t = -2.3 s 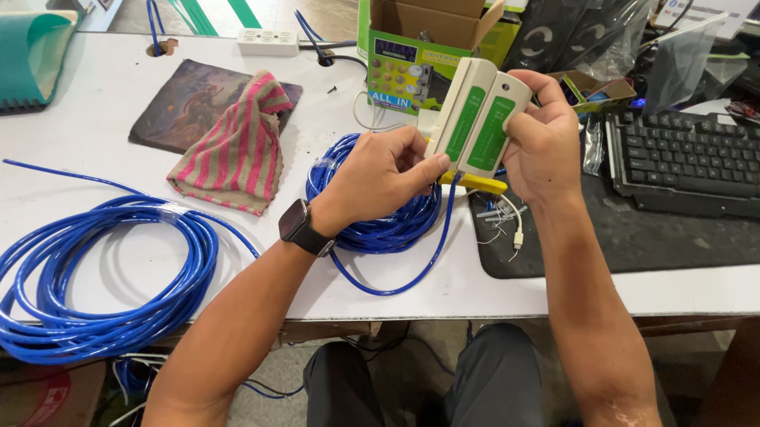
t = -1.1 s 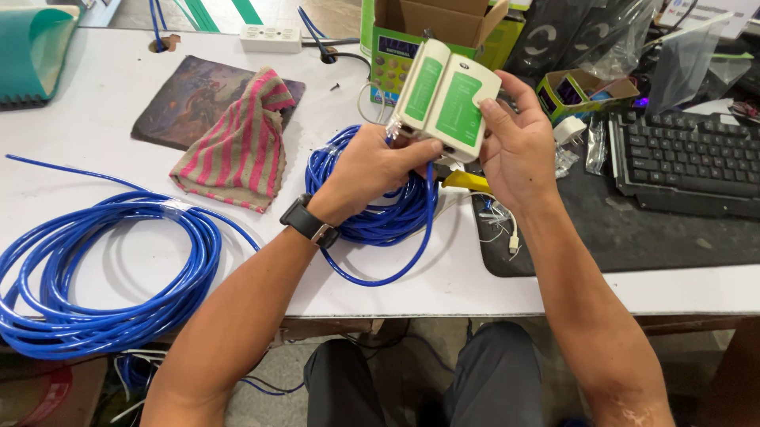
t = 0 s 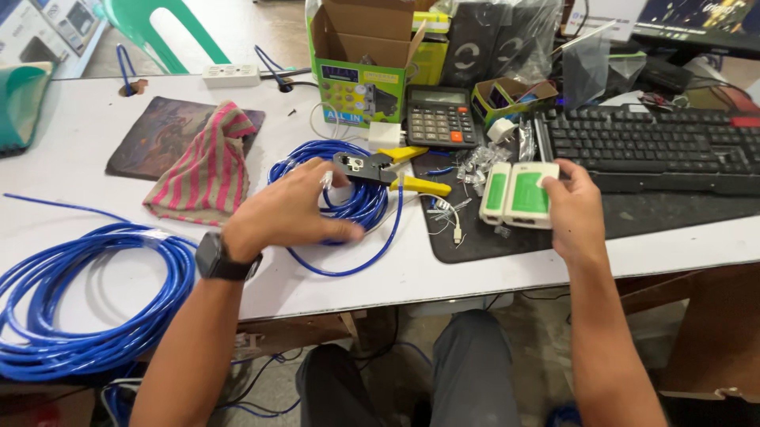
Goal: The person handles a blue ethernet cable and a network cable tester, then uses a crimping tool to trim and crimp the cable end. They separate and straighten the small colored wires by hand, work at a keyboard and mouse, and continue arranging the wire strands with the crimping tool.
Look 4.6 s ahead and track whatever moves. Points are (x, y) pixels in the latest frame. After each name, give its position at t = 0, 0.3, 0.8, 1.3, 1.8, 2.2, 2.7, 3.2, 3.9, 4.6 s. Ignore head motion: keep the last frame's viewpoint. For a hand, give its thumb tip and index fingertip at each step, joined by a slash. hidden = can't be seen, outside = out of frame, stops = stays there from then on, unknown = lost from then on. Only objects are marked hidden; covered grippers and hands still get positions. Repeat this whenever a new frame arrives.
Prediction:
white and green cable tester: (519, 195) (500, 198) (506, 202) stops
thick blue cable coil with plugs: (329, 193) (329, 193) (329, 193) (329, 193) (329, 193) (329, 193) (317, 194) (173, 102) (614, 225) outside
yellow-handled crimping tool: (388, 171) (388, 171) (388, 171) (388, 171) (388, 171) (388, 171) (383, 164) (380, 192) (390, 195) (390, 195)
left hand: (357, 235)/(339, 187) (355, 254)/(333, 209) (355, 235)/(326, 213) (358, 239)/(338, 211) (355, 243)/(344, 199) (354, 239)/(337, 203) (337, 243)/(326, 204) (140, 112)/(177, 124) (567, 179)/(611, 223) outside
right hand: (545, 177)/(551, 159) (514, 187)/(524, 165) (417, 207)/(417, 198) (411, 235)/(413, 199) (406, 253)/(409, 208) (401, 241)/(406, 190) (390, 197)/(380, 144) (374, 223)/(384, 178) (684, 267)/(661, 225) outside

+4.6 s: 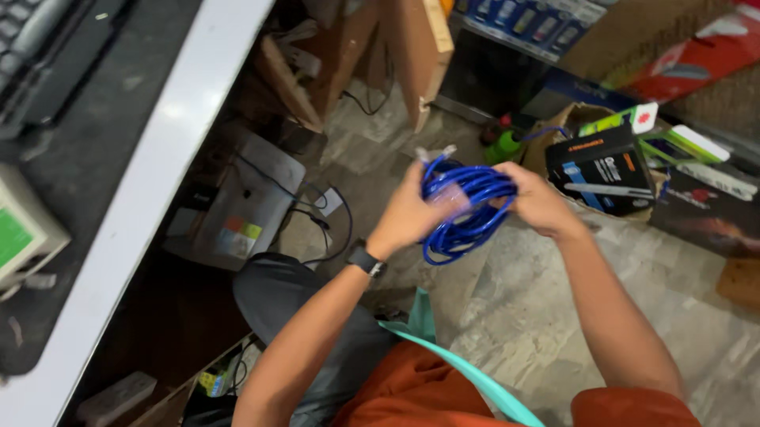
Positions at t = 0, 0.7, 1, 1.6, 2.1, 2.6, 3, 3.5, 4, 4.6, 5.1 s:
thick blue cable coil with plugs: (465, 208) (460, 198) (444, 196) (444, 196) (444, 196) (444, 196) hidden hidden hidden hidden hidden
left hand: (452, 194)/(435, 161) (458, 233)/(482, 211) (437, 226)/(452, 196) (339, 210)/(330, 187) (7, 371)/outside outside outside outside outside outside outside
right hand: (491, 204)/(484, 180) (476, 194)/(482, 183) (467, 200)/(472, 191) (354, 171)/(348, 163) (129, 252)/(117, 246) outside outside outside outside outside outside

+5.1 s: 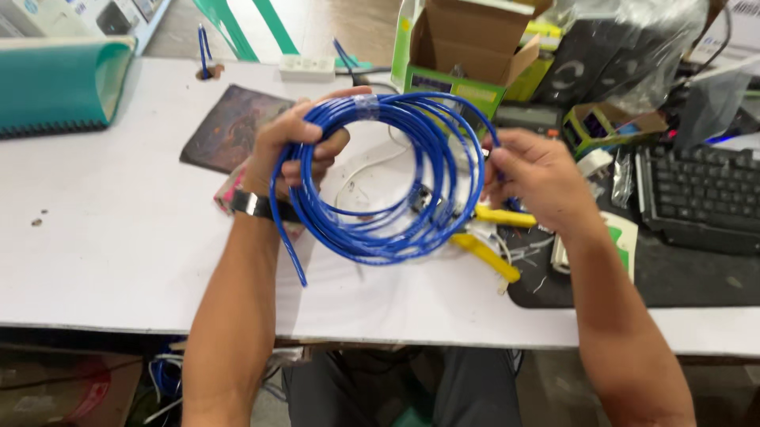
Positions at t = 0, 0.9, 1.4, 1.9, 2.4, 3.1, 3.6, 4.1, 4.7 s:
loose blue cable coil with bare ends: (389, 178) (364, 231) (358, 234) (354, 231) (352, 233) (356, 243) (360, 246) stops
yellow-handled crimping tool: (463, 223) (463, 223) (463, 223) (478, 193) (502, 138) (477, 150) (467, 158) stops
left hand: (316, 129)/(367, 92) (466, 144)/(480, 132) (459, 160)/(458, 155) (447, 136)/(440, 129) (451, 151)/(456, 135) (461, 156)/(463, 146) (458, 162)/(460, 152) (450, 162)/(459, 156) (453, 161)/(463, 159)
right hand: (500, 153)/(488, 140) (483, 161)/(472, 152) (482, 270)/(481, 192) (486, 220)/(486, 176) (530, 169)/(496, 128) (475, 201)/(474, 131) (471, 201)/(484, 124) (470, 202)/(483, 125) (474, 198)/(479, 127)

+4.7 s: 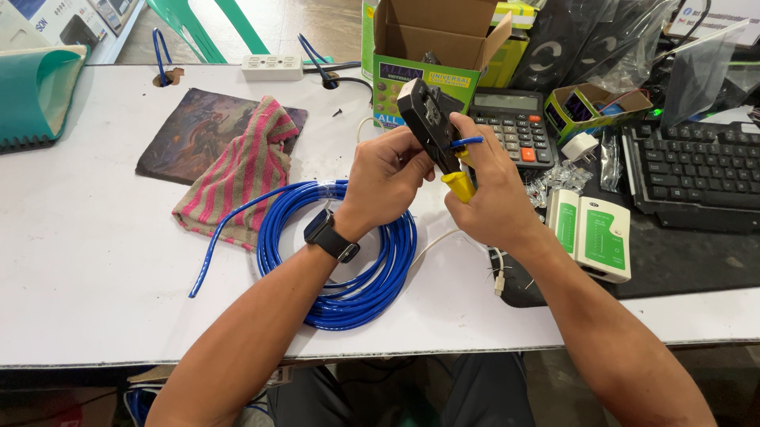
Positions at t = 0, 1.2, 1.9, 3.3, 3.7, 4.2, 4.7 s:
yellow-handled crimping tool: (442, 148) (451, 144) (445, 159) (488, 122) (426, 204) (440, 217) (440, 217)
left hand: (431, 154)/(441, 152) (441, 164)/(441, 138) (422, 163)/(441, 159) (426, 138)/(426, 130) (430, 140)/(432, 129) (437, 153)/(442, 141) (448, 174)/(458, 165)
right hand: (456, 192)/(455, 116) (457, 178)/(461, 117) (461, 186)/(456, 119) (469, 168)/(492, 115) (428, 232)/(434, 169) (444, 178)/(453, 160) (479, 139)/(465, 151)

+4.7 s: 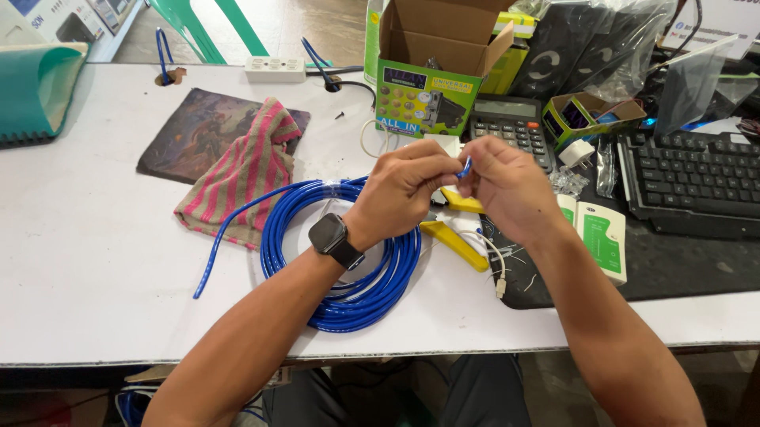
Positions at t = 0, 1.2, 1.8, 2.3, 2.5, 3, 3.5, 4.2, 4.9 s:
loose blue cable coil with bare ends: (341, 255) (340, 257) (355, 267) (352, 265) (351, 264) (344, 258) stops
short blue cable jacket scrap: hidden hidden (491, 175) (472, 161) (482, 150) (471, 149) (480, 146) (490, 194) (485, 247)
left hand: (450, 177)/(460, 169) (443, 161)/(449, 159) (467, 176)/(472, 178) (452, 157)/(461, 153) (470, 183)/(465, 167) (456, 175)/(445, 176) (465, 175)/(446, 184) (450, 156)/(451, 126) (448, 171)/(474, 123)
right hand: (480, 144)/(465, 155) (478, 140)/(470, 150) (462, 146)/(446, 153) (462, 170)/(462, 146) (475, 153)/(465, 152) (474, 143)/(462, 156) (469, 136)/(470, 157) (488, 212)/(513, 209) (494, 150)/(497, 125)

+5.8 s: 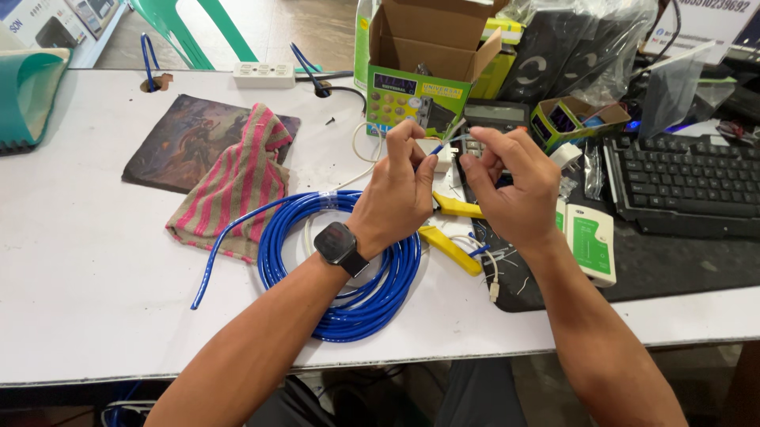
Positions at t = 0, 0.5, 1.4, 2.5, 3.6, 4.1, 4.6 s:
left hand: (433, 162)/(419, 131) (435, 172)/(455, 115) (432, 161)/(432, 118) (441, 174)/(442, 150) (436, 169)/(436, 141) stops
right hand: (466, 157)/(474, 131) (474, 158)/(480, 124) (457, 161)/(469, 142) (456, 179)/(454, 137) (462, 177)/(461, 122) (468, 155)/(456, 151) (444, 182)/(446, 188)

